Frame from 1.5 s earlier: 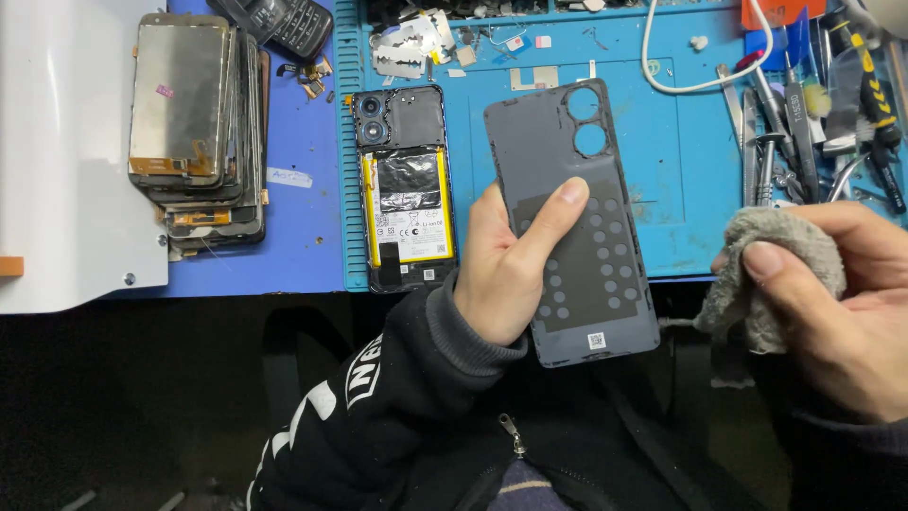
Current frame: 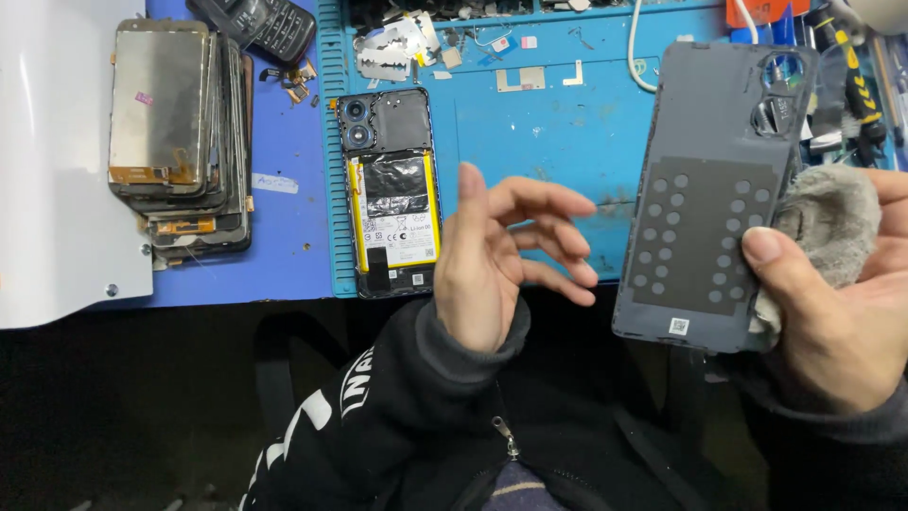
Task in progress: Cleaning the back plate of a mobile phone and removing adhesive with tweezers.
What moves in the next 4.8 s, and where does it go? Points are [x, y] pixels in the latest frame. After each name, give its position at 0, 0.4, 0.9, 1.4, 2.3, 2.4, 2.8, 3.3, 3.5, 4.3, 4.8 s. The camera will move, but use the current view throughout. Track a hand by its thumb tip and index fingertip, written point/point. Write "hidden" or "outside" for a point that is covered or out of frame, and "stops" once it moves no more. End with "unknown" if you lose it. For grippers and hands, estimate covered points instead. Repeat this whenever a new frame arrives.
dark grey phone back plate: [712, 196] [648, 247] [538, 352] [524, 354] stops
grey cleaning cloth: [823, 234] [758, 272] [725, 282] [572, 260] [621, 253] [590, 259] [575, 299] [575, 282] [605, 303] [596, 279] [570, 296]
left hand: [502, 181]/[590, 221] [623, 240]/[617, 196] [530, 323]/[567, 316] [521, 323]/[554, 317] [520, 318]/[556, 310] [522, 320]/[558, 315] [524, 325]/[554, 316] [518, 321]/[555, 308] [523, 323]/[555, 321] [519, 318]/[557, 309] [520, 321]/[557, 309]
right hand: [751, 230]/[821, 190] [701, 277]/[751, 233] [705, 274]/[689, 279] [594, 280]/[542, 263] [659, 288]/[578, 253] [632, 287]/[556, 257] [617, 323]/[548, 289] [602, 318]/[546, 289] [629, 337]/[563, 312] [632, 305]/[570, 280] [605, 335]/[546, 299]

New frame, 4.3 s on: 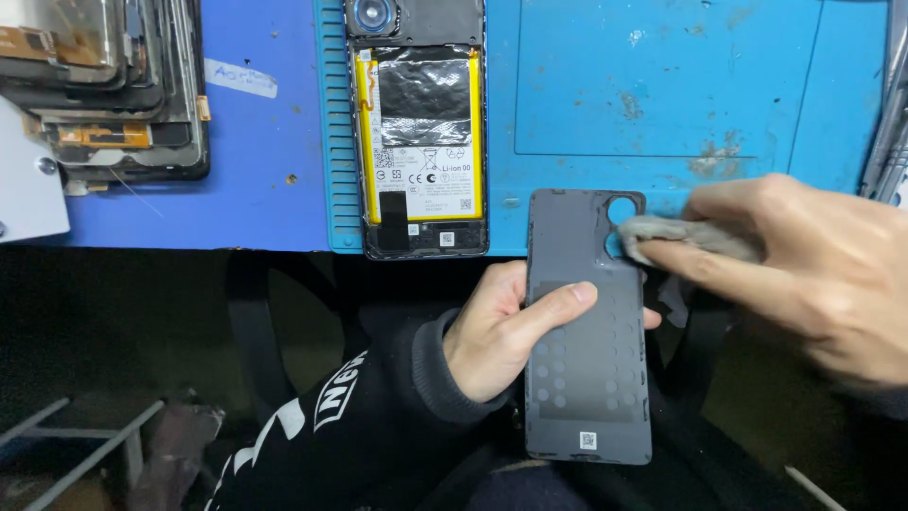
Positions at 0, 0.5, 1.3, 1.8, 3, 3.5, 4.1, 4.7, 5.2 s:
grey cleaning cloth: [688, 238] [652, 260] [647, 255] [643, 255] [652, 270] [660, 268] [684, 267] [675, 260] [652, 250]
left hand: [585, 285]/[631, 274] [585, 288]/[630, 274] [584, 288]/[622, 274] [588, 291]/[611, 300] [591, 293]/[615, 295] [592, 293]/[613, 302] [591, 292]/[611, 306] [593, 293]/[612, 308] [589, 288]/[610, 298]
right hand: [728, 277]/[652, 237] [688, 313]/[621, 263] [685, 303]/[623, 253] [685, 313]/[615, 257] [724, 326]/[620, 264] [738, 329]/[618, 267] [736, 312]/[624, 263] [735, 305]/[634, 264] [699, 322]/[602, 244]

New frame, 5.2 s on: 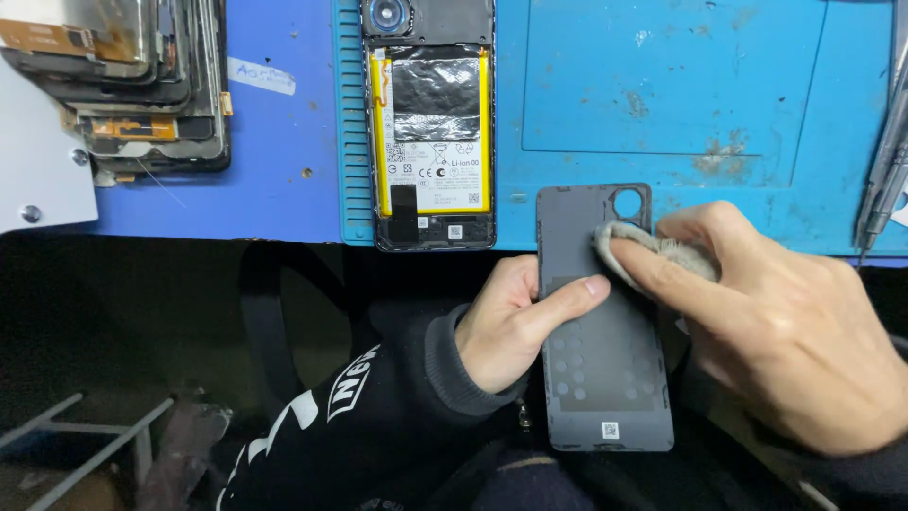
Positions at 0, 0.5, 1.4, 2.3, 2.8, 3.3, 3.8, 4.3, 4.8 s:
dark grey phone back plate: [603, 317] [607, 316] [604, 315] [624, 323] [652, 328] [616, 329] stops
grey cleaning cloth: [661, 251] [657, 248] [719, 209] [836, 195] [862, 184] [738, 229] [656, 215] [664, 219] [672, 220]
left hand: [598, 287]/[619, 298] [600, 285]/[616, 302] [604, 282]/[644, 274] [635, 299]/[677, 285] [662, 322]/[707, 305] [625, 291]/[660, 289] [616, 296]/[633, 305] [618, 296]/[628, 311] [616, 297]/[630, 304]
right hand: [708, 324]/[612, 245] [686, 298]/[619, 218] [759, 252]/[679, 192] [791, 206]/[805, 150] [806, 195]/[816, 172] [747, 260]/[703, 211] [695, 276]/[627, 193] [708, 293]/[626, 197] [716, 279]/[621, 202]

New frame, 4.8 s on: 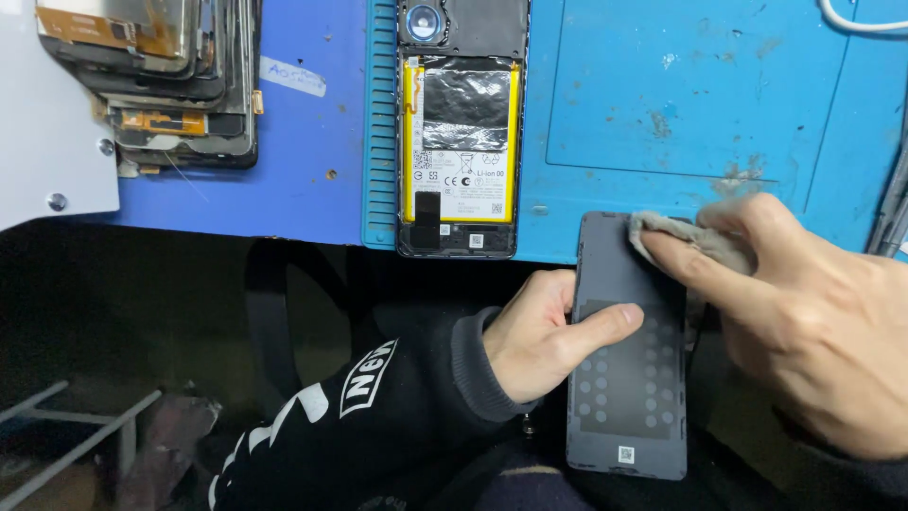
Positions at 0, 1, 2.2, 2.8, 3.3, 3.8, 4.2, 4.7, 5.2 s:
dark grey phone back plate: [630, 343] [627, 336] [663, 329] [687, 225] [821, 94] [895, 101] [906, 76] outside [886, 123]
grey cleaning cloth: [694, 241] [632, 241] [889, 204] [848, 274] [821, 320] [864, 329] [867, 326] [869, 343] outside
left hand: [635, 315]/[648, 323] [632, 309]/[650, 300] [674, 313]/[713, 304] [725, 171]/[801, 157] [771, 245]/[764, 231] [734, 204]/[719, 264] [744, 218]/[738, 244] [768, 240]/[733, 247] [709, 215]/[709, 228]
right hand: [735, 302]/[644, 221] [667, 296]/[602, 227] [817, 226]/[858, 141] [756, 278]/[747, 288] [872, 222]/[794, 236] outside/[821, 230] outside/[848, 235] outside/[862, 264] outside

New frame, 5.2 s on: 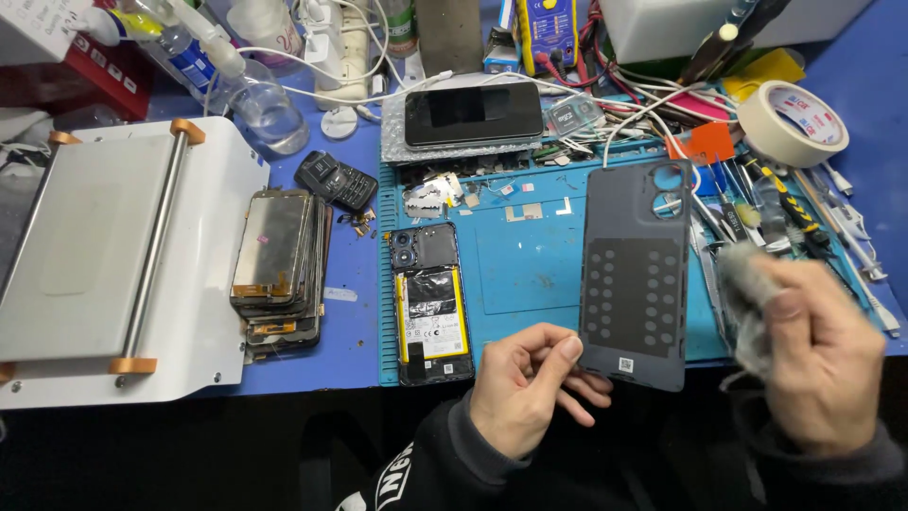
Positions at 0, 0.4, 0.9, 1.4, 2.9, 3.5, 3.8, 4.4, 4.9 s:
dark grey phone back plate: [636, 278] [624, 269] [640, 267] [643, 266] [714, 234] [682, 238] [709, 237] [678, 239] [668, 244]
grey cleaning cloth: [746, 305] [850, 183] [859, 195] stops
left hand: [573, 343]/[590, 353] [567, 339]/[584, 351] [588, 347]/[599, 355] [590, 347]/[586, 355] [645, 347]/[632, 351] [643, 357]/[650, 365] [647, 371]/[641, 360] [640, 350]/[636, 356] [635, 351]/[629, 359]
right hand: [767, 288]/[751, 272] [811, 204]/[855, 158] [644, 336]/[637, 311] [648, 333]/[643, 310] [712, 291]/[706, 264] [681, 303]/[681, 277] [698, 296]/[701, 269] [674, 304]/[676, 276] [663, 312]/[666, 281]

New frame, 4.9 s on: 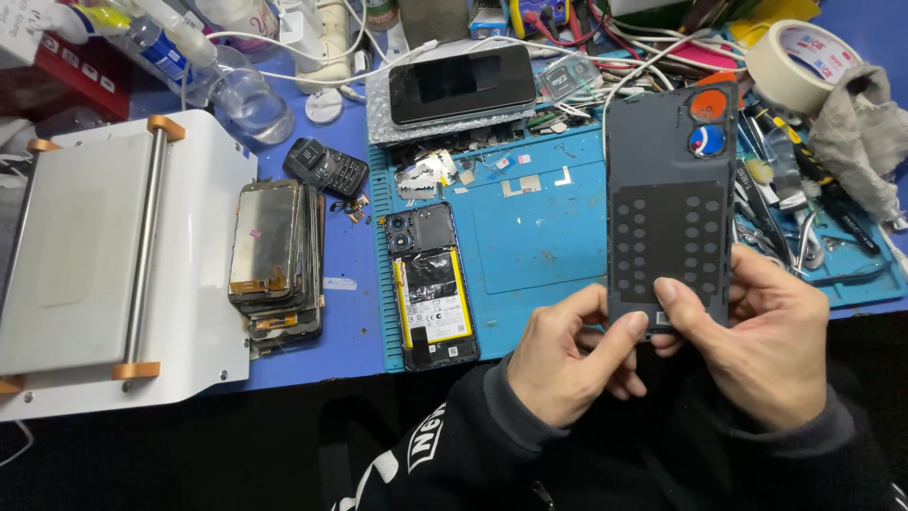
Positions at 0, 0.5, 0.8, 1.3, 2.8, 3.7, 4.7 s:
left hand: [642, 327]/[636, 335] [643, 336]/[645, 330] [639, 330]/[637, 341] [646, 334]/[644, 337] [638, 333]/[649, 347] [627, 331]/[630, 356] [631, 333]/[624, 340]
right hand: [669, 285]/[671, 254] [674, 285]/[679, 257] [671, 287]/[676, 260] [670, 293]/[677, 261] [676, 289]/[680, 262] [673, 295]/[681, 266] [673, 302]/[713, 276]

